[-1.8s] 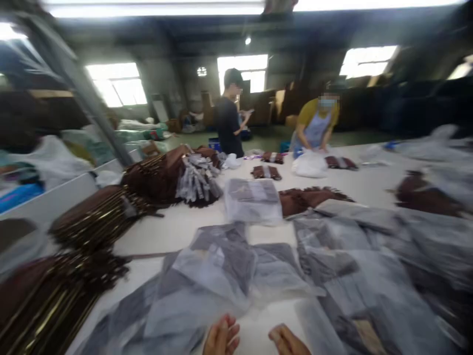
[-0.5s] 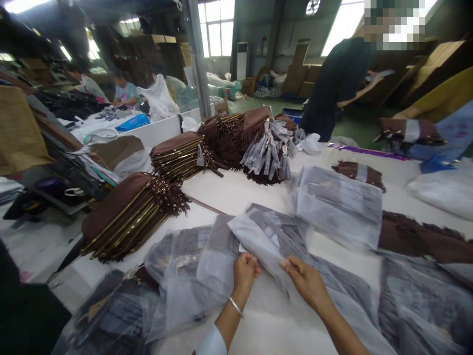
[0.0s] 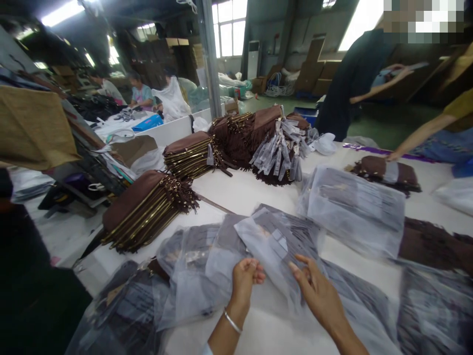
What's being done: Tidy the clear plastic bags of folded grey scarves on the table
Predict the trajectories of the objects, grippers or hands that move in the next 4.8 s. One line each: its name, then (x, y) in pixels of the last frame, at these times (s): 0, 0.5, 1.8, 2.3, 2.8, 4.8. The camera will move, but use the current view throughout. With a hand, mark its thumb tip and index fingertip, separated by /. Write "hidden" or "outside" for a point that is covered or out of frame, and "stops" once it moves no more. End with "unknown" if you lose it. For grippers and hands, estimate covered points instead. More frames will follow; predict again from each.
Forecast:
left hand: (260, 261)/(261, 266) outside unknown
right hand: (295, 268)/(296, 260) outside outside outside unknown

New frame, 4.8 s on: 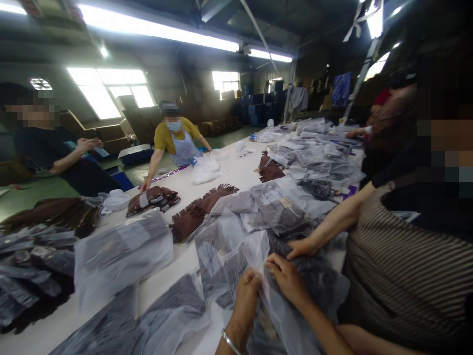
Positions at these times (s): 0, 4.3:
clear plastic bag with folded grey scarf: (268, 294) (199, 349)
right hand: (267, 263)/(268, 270) outside

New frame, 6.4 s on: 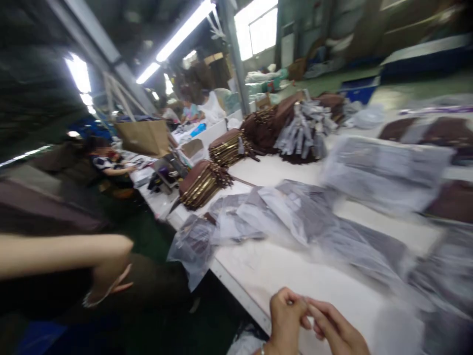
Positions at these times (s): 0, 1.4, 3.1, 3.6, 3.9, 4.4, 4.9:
left hand: (310, 299)/(304, 307) (317, 267)/(315, 253) (316, 253)/(318, 255) (342, 271)/(324, 266) unknown
right hand: (317, 314)/(309, 310) (330, 267)/(330, 271) (331, 262)/(330, 271) unknown

